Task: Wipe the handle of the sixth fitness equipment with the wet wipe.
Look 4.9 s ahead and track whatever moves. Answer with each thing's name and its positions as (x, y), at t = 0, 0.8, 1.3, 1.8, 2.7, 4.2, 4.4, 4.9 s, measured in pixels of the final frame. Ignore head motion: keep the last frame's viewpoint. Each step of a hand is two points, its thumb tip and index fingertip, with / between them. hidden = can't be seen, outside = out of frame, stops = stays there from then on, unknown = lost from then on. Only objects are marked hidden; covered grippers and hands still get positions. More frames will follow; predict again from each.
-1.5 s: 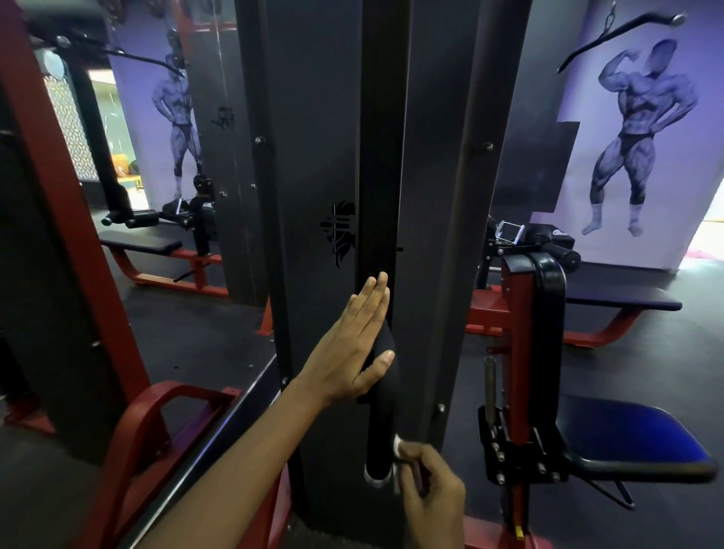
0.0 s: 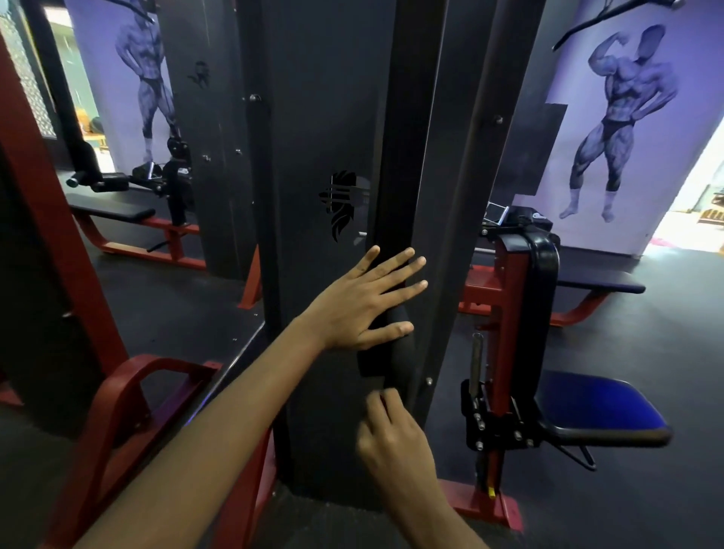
white wet wipe: hidden hidden (444, 363) (427, 339) (403, 342) (378, 323) stops
left hand: (413, 320)/(426, 276) (431, 322)/(429, 291) (423, 318)/(431, 274) (427, 314)/(419, 270) (425, 320)/(401, 282) (411, 300)/(403, 256) (410, 298)/(403, 253) (402, 299)/(394, 255)
right hand: (374, 436)/(373, 435) (380, 472)/(379, 456) (451, 369)/(450, 360) (428, 333)/(430, 327) (400, 337)/(396, 331) (386, 333)/(374, 319) (382, 318)/(371, 310) (386, 322)/(369, 323)

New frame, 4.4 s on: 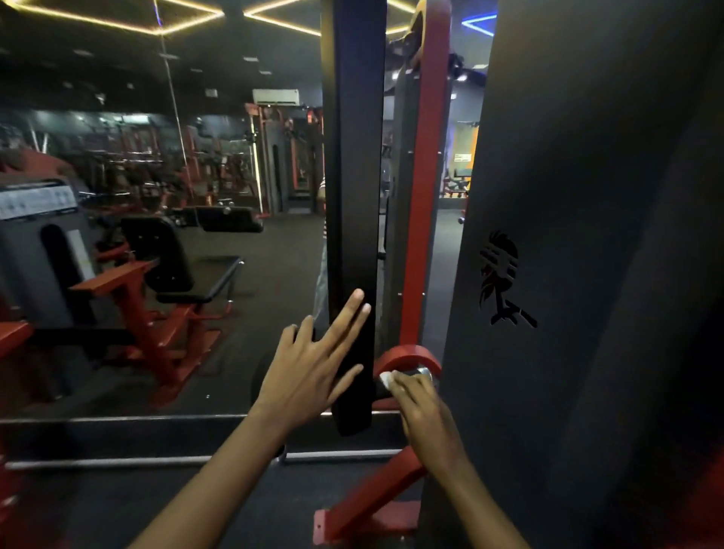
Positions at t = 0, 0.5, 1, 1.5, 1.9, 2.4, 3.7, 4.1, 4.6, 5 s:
white wet wipe: (387, 379) (378, 379) (414, 355) (420, 360) (425, 364) (431, 369) (414, 398) (381, 400) (377, 407) (403, 375)
right hand: (411, 401)/(392, 375) (388, 396)/(368, 375) (424, 371)/(408, 352) (418, 371)/(405, 371) (385, 367)/(376, 372) (442, 388)/(433, 365) (414, 403)/(415, 395) (376, 402)/(384, 388) (375, 414)/(370, 401) (401, 367)/(398, 375)

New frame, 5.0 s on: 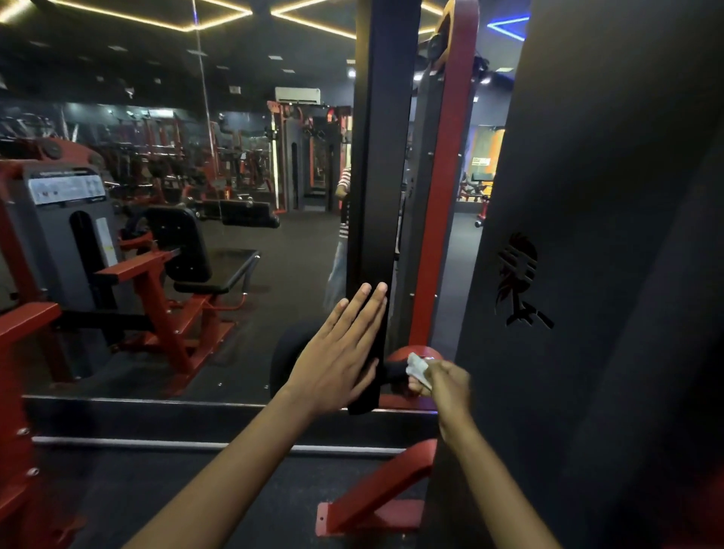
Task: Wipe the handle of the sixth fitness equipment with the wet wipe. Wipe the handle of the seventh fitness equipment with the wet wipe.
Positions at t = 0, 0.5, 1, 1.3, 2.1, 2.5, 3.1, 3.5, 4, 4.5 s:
white wet wipe: (419, 369) (452, 502) hidden hidden hidden hidden hidden hidden outside outside
left hand: (376, 360)/(379, 302) (364, 493)/(371, 409) unknown
right hand: (417, 361)/(414, 369) (441, 506)/(449, 520) unknown

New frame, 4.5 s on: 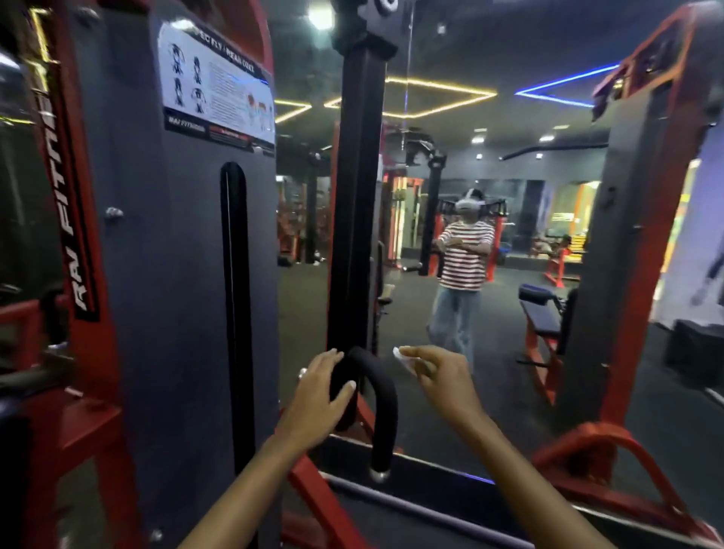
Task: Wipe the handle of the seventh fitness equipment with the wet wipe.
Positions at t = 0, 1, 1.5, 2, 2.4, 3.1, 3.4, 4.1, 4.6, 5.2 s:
white wet wipe: (405, 359) (377, 365) (389, 354) (372, 351) (400, 408) (386, 375) (379, 360) (399, 399) (394, 370) (389, 337)
left hand: (354, 381)/(344, 353) (361, 311)/(367, 278) (364, 320)/(368, 283) (365, 327)/(367, 292) (361, 327)/(364, 292) (356, 323)/(368, 296) (361, 319)/(373, 298) stops
right hand: (409, 362)/(400, 350) (390, 369)/(378, 364) (395, 360)/(385, 350) (378, 356)/(372, 352) (398, 409)/(398, 408) (358, 362)/(358, 370) (383, 373)/(385, 380) (395, 407)/(399, 402) (364, 355)/(366, 364) (395, 344)/(389, 339)

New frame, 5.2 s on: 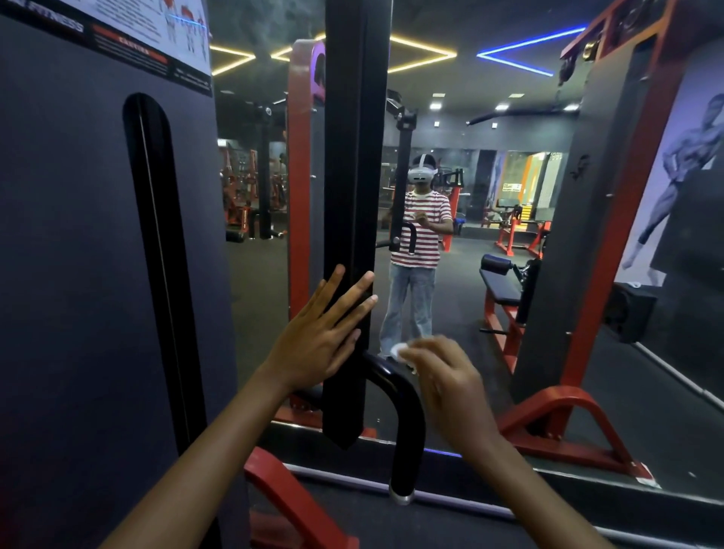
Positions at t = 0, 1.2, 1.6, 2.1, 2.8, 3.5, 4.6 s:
white wet wipe: (399, 352) (409, 389) (441, 415) (405, 491) (407, 468) (427, 441) (399, 516)
left hand: (358, 328)/(372, 291) (356, 335)/(372, 305) (390, 384)/(409, 355) (396, 403)/(410, 383) (396, 403)/(412, 383) (406, 393)/(412, 373) (397, 405)/(392, 369)
right hand: (411, 363)/(398, 355) (404, 394)/(405, 390) (441, 418)/(437, 394) (402, 511)/(407, 481) (404, 484)/(413, 452) (428, 436)/(420, 418) (410, 514)/(392, 508)

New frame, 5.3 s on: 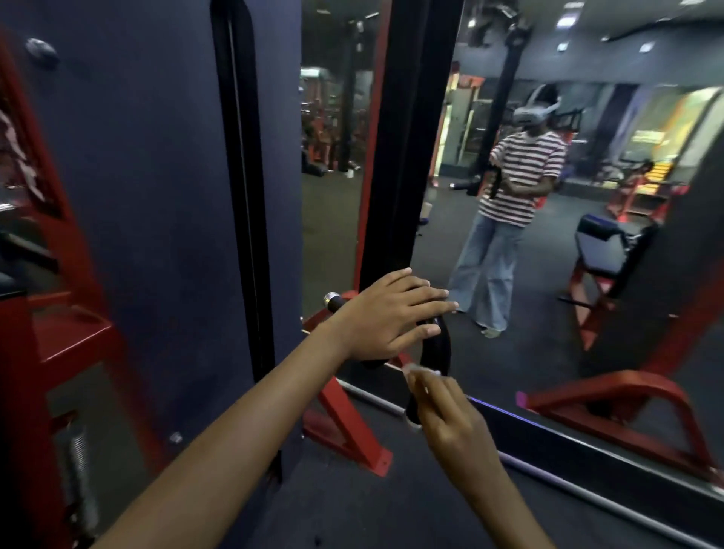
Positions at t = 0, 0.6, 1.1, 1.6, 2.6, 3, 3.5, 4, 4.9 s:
white wet wipe: (421, 371) (438, 360) (501, 354) (556, 349) (424, 275) (361, 267) (425, 242) (429, 300) (370, 310)
left hand: (436, 325)/(453, 300) (441, 322)/(459, 302) (446, 322)/(462, 304) (536, 324)/(521, 304) (456, 306)/(430, 293) (429, 301)/(400, 287) (472, 293)/(461, 284) (462, 324)/(438, 316) (401, 283)/(401, 244)
right hand: (416, 396)/(405, 372) (427, 387)/(425, 371) (407, 440)/(405, 444) (562, 348)/(560, 342) (421, 275)/(419, 273) (358, 265)/(352, 261) (425, 239)/(417, 233) (430, 313)/(431, 295) (381, 327)/(374, 312)

